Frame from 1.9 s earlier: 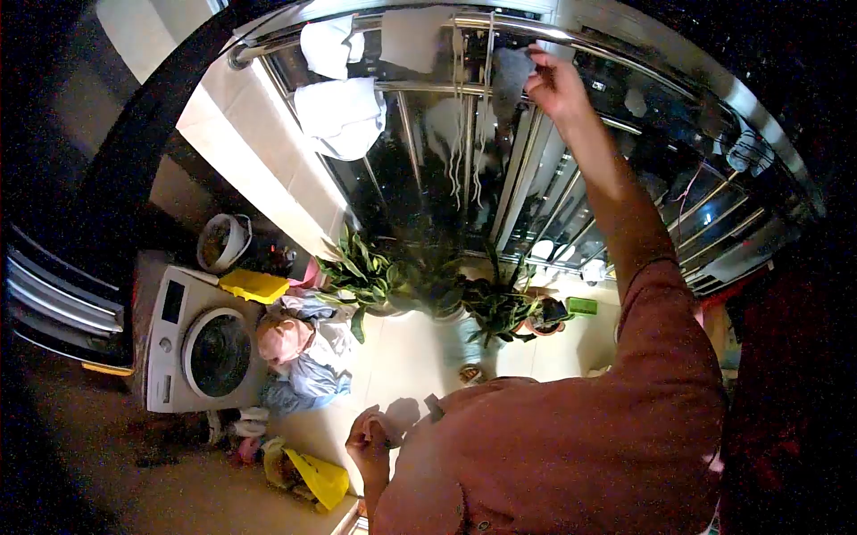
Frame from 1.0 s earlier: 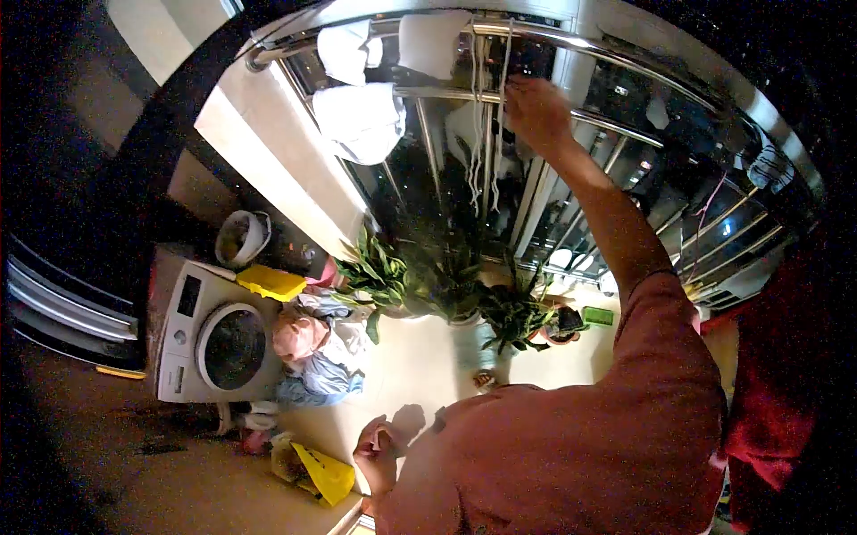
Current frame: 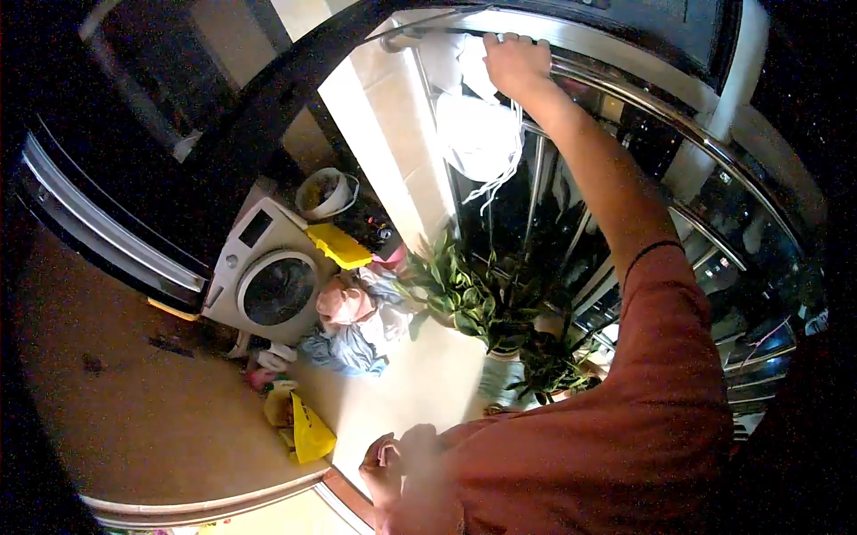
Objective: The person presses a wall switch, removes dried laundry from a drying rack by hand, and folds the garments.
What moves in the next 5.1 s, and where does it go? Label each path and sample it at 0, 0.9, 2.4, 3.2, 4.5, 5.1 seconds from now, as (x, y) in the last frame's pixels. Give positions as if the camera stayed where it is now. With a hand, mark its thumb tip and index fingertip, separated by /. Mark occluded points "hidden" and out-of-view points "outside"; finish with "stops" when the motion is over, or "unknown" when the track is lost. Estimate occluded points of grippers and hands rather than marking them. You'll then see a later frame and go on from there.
blue-gray sock: hidden (631, 209) hidden (577, 168) stops
small off-white cloth: (477, 67) (495, 82) stops
pink sock with green motif: (384, 455) (422, 452) (382, 475) (391, 500) (638, 203) (623, 194)
left hand: (388, 448)/(392, 437) (427, 449)/(434, 441) (340, 486)/(345, 476) (329, 518)/(329, 502) (399, 445)/(409, 432) (408, 441)/(416, 429)
right hand: (490, 56)/(495, 39) (631, 190)/(632, 169) (368, 470)/(367, 480) (414, 516)/(415, 504) (655, 149)/(652, 138) (642, 147)/(637, 129)

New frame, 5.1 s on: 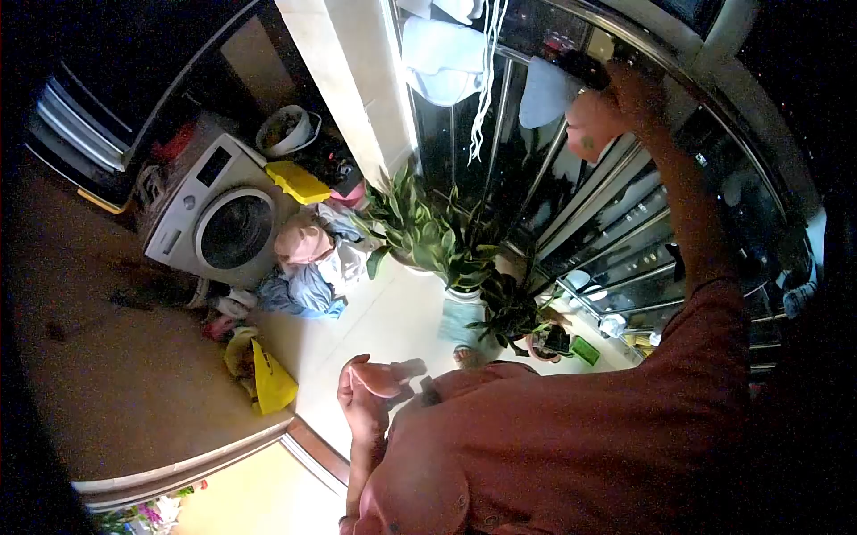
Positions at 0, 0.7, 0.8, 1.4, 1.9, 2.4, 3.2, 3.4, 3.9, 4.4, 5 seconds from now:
blue-gray sock: (545, 94) (545, 94) (543, 93) (529, 81) stops
pink sock with green motif: (592, 124) (590, 126) (584, 124) (584, 124) (624, 148) (625, 156) stops
gray sock: hidden hidden hidden hidden hidden hidden (330, 394) (328, 385) (410, 331) (583, 85) (596, 119)
pink sock with green motif: (376, 380) (383, 380) (383, 381) (372, 386) (377, 384) (361, 352) (299, 363) (282, 365) (332, 401) (355, 399) (371, 390)
left hand: (356, 370)/(366, 357) (361, 372)/(369, 361) (361, 374)/(368, 363) (350, 378)/(361, 367) (353, 375)/(361, 363) (347, 354)/(347, 348) (273, 368)/(294, 356) (261, 372)/(280, 358) (317, 397)/(330, 394) (341, 397)/(354, 393) (358, 386)/(374, 384)
right hand: (615, 83)/(610, 64) (582, 97)/(583, 78) (566, 91)/(569, 75) (565, 87)/(567, 67) (620, 144)/(623, 119) (385, 377)/(364, 336) (343, 380)/(330, 370) (343, 390)/(334, 378) (415, 301)/(404, 301) (603, 47)/(585, 43) (606, 80)/(614, 78)

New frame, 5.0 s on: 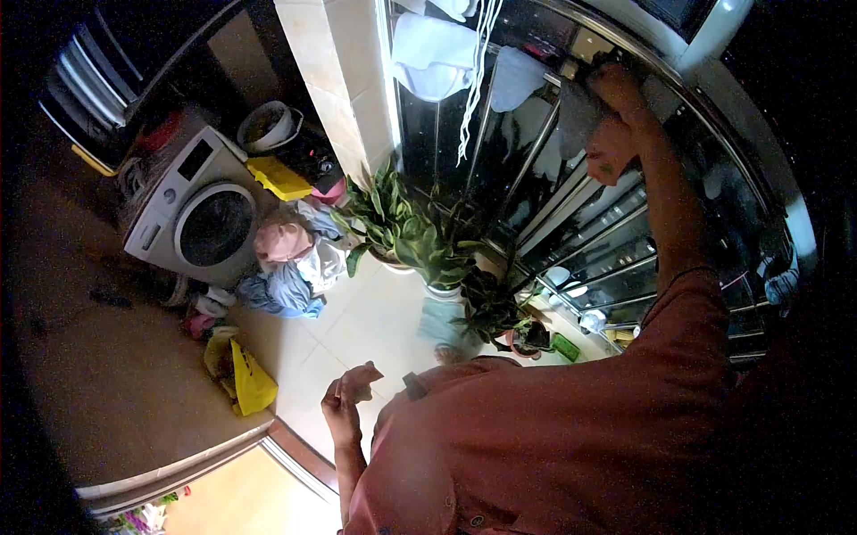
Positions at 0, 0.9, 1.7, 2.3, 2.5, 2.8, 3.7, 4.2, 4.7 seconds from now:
gray sock: (580, 116) (555, 103) stops
pink sock with green motif: (359, 383) (371, 384) (402, 345) (649, 203) (668, 151) (656, 176) (648, 180) (644, 173) (644, 173)
left hand: (346, 378)/(362, 376) (351, 381)/(370, 382) (380, 331)/(390, 337) (381, 366)/(385, 360) (385, 375)/(387, 369) (387, 376)/(390, 369) (387, 377)/(391, 369) (355, 409)/(356, 401) (309, 468)/(307, 459)
right hand: (591, 80)/(599, 79) (556, 56)/(565, 63) (432, 353)/(420, 342) (678, 175)/(657, 178) (695, 140)/(682, 135) (680, 154)/(673, 162) (662, 171)/(664, 165) (492, 230)/(491, 211) outside

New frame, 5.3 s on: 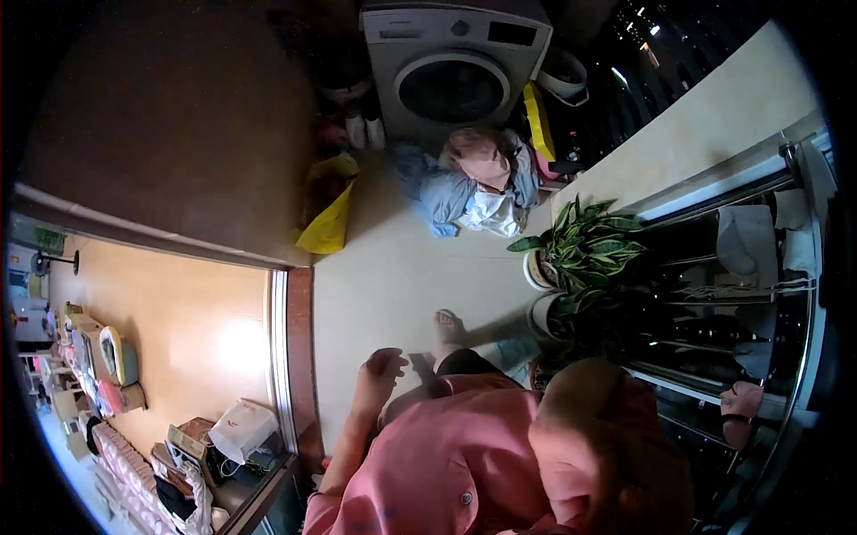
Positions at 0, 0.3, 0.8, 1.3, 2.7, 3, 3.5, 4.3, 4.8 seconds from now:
washing machine door: (451, 88) (451, 88) (451, 88) (451, 88) (451, 88) (451, 88) (446, 103) (365, 129) (360, 134)
light pink garment: (477, 156) (477, 156) (477, 156) (477, 156) (477, 156) (477, 156) (477, 156) (467, 146) (472, 210)
left hand: (396, 360)/(400, 355) (409, 346)/(413, 337) (436, 326)/(436, 318) (442, 292)/(442, 289) (429, 293)/(432, 297) (451, 282)/(453, 284) (454, 138)/(449, 132) (349, 135)/(323, 128) (443, 199)/(446, 203)
right hand: (518, 495)/(488, 501) (554, 420)/(519, 429) (591, 345)/(556, 351) (423, 268)/(388, 241) (493, 203)/(493, 201) (492, 102)/(504, 90) (494, 126)/(504, 118) (469, 162)/(478, 152) (467, 221)/(457, 223)

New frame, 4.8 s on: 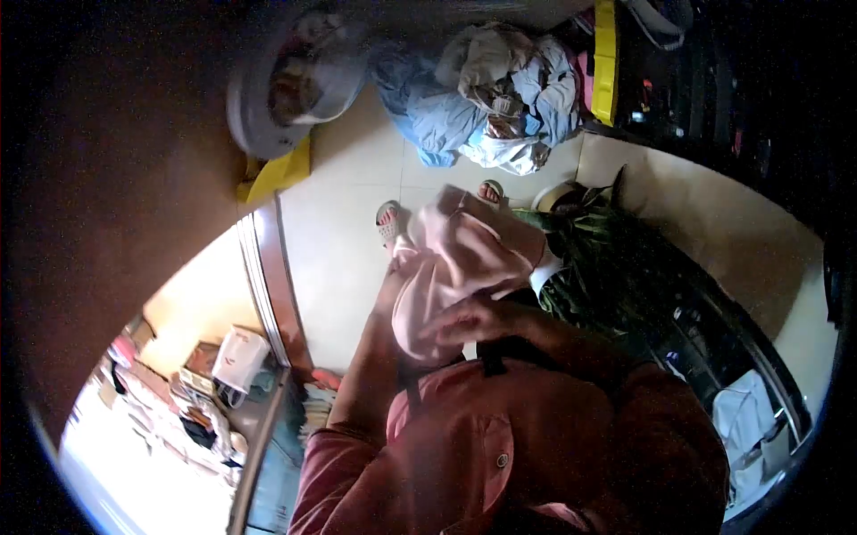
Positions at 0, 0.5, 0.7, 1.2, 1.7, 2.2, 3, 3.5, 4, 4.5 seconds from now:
light pink garment: (462, 265) (352, 321) (303, 372) (272, 440) (366, 532) (446, 508) (308, 481) (371, 401) (303, 440) (334, 485)
left hand: (415, 252)/(423, 242) (349, 371)/(346, 361) (315, 398)/(306, 395) (247, 424)/(244, 414) (307, 361)/(324, 337) (287, 388)/(313, 379) (304, 447)/(300, 437) (288, 398)/(282, 380) (263, 459)/(240, 441) (262, 417)/(228, 410)
right hand: (442, 332)/(429, 320) (426, 281)/(413, 257) (363, 346)/(356, 304) (273, 432)/(297, 415) unknown

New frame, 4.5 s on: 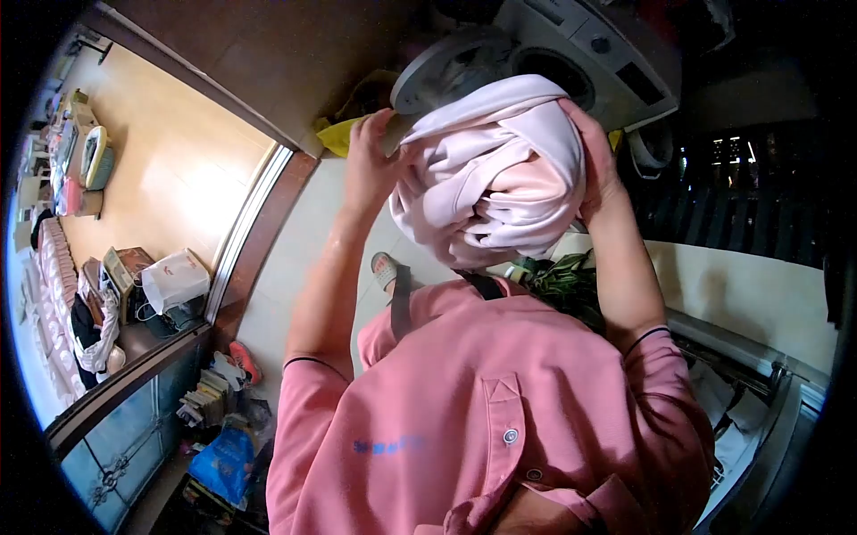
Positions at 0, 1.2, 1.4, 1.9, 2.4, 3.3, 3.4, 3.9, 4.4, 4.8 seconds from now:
light pink garment: (490, 170) (496, 166) (503, 165) (470, 175) (435, 192) (414, 113) (423, 129) (478, 143) (455, 157) (447, 129)
left hand: (409, 143)/(392, 118) (406, 126)/(447, 122) (423, 136)/(450, 136) (453, 144)/(494, 148) (426, 160)/(441, 159) (357, 51)/(377, 37) (361, 67)/(367, 54) (406, 132)/(443, 137) (411, 112)/(450, 103) (306, 121)/(310, 89)
right hand: (560, 98)/(523, 103) (605, 113)/(592, 108) (605, 109)/(595, 104) (432, 274)/(411, 235) (483, 220)/(462, 188) (482, 137)/(469, 121) (506, 114)/(486, 100) (567, 66)/(532, 59) (493, 183)/(488, 149) (569, 120)/(559, 93)

